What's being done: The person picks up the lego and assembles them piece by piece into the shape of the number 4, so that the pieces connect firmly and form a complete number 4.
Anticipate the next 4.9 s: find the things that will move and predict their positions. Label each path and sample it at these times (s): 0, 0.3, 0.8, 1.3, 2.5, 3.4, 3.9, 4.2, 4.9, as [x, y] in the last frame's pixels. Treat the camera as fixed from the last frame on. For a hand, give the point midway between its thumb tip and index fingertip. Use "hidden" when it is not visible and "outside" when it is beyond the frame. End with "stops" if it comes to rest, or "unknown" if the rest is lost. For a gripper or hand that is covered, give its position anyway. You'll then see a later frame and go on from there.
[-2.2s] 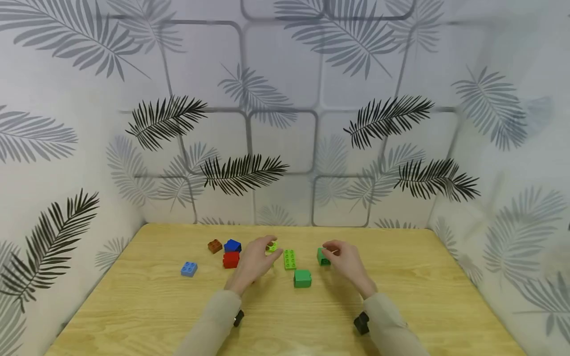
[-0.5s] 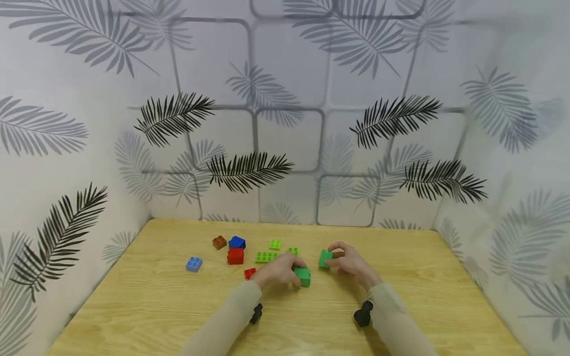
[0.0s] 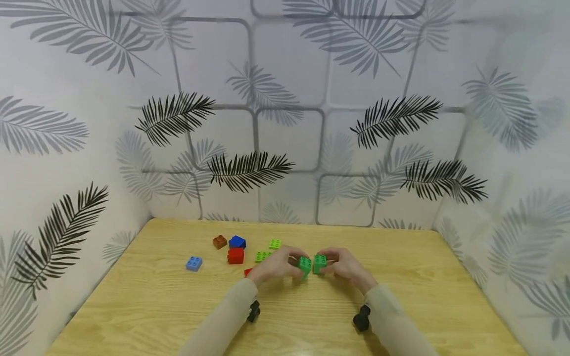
green square brick: [305, 265] [304, 259] [306, 253] [314, 256] stops
left hand: [307, 260] [308, 253] [309, 246] [314, 248] [315, 253] [303, 250] [296, 249] stops

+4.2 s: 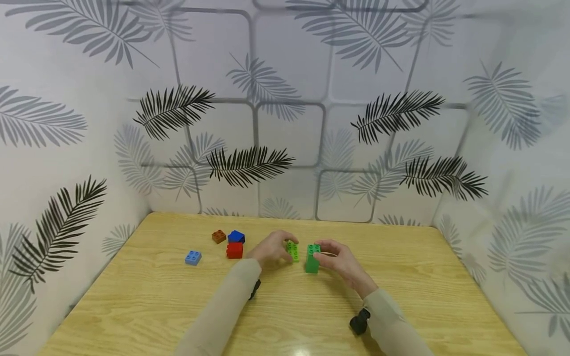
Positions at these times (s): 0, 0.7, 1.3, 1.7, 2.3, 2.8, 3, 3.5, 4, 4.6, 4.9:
long lime green plate: [293, 252] [288, 245] [285, 242] [283, 242] [294, 241] [307, 247] stops
left hand: [297, 246] [295, 242] [296, 239] [297, 239] [304, 235] [313, 239] stops

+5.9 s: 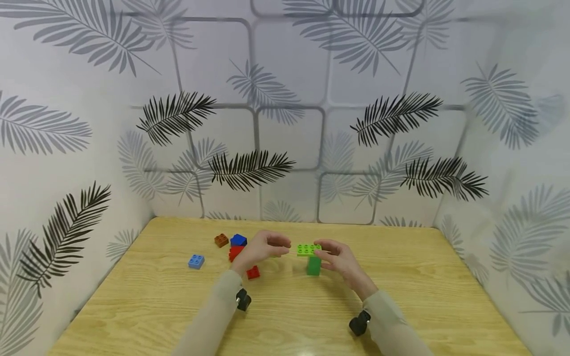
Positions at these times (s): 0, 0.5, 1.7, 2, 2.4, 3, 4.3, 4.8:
long lime green plate: [265, 250] [265, 250] [272, 255] [271, 255] [272, 254] [278, 248] [297, 247] [298, 245]
left hand: [291, 241] [276, 239] [270, 250] [271, 252] [275, 248] [282, 243] [305, 240] [307, 239]

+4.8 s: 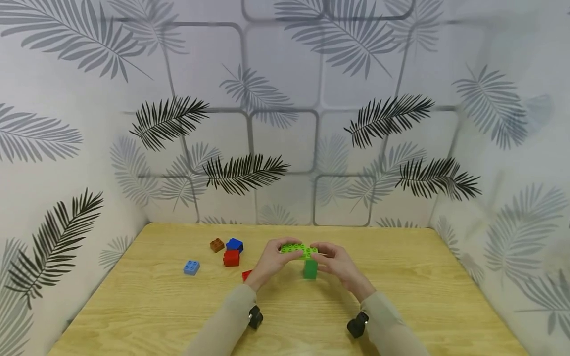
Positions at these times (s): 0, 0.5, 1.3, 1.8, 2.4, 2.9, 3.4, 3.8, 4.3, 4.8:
small red plate: [249, 277] [249, 277] [249, 277] [249, 277] [249, 277] [249, 277] [250, 276] [251, 275] [260, 267] [275, 259]
left hand: [303, 241] [303, 243] [302, 244] [286, 249] [266, 254] [258, 262] [259, 270] [260, 268] [268, 259] [282, 250]

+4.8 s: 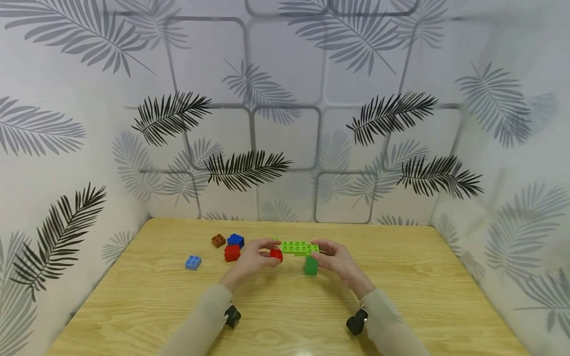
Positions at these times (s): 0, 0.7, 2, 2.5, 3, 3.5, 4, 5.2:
small red plate: [276, 255] [288, 256] stops
left hand: [283, 246] [292, 242] [292, 237] [291, 235] [278, 235] [277, 236] [276, 244] [276, 232]

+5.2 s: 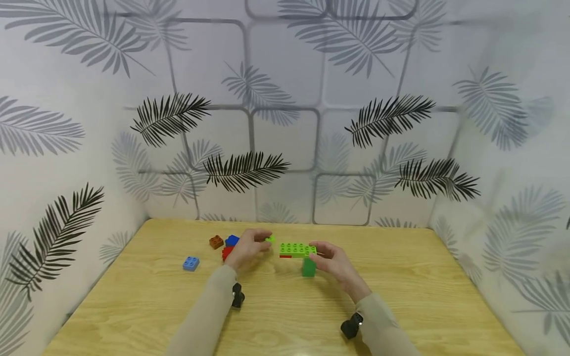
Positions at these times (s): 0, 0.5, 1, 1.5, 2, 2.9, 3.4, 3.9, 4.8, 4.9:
small lime green square plate: [270, 239] [274, 229] [285, 232] [300, 237] [310, 246] stops
left hand: [275, 233] [278, 224] [290, 227] [302, 232] [312, 241] [312, 245] [312, 246] [308, 244] [276, 237] [271, 234]

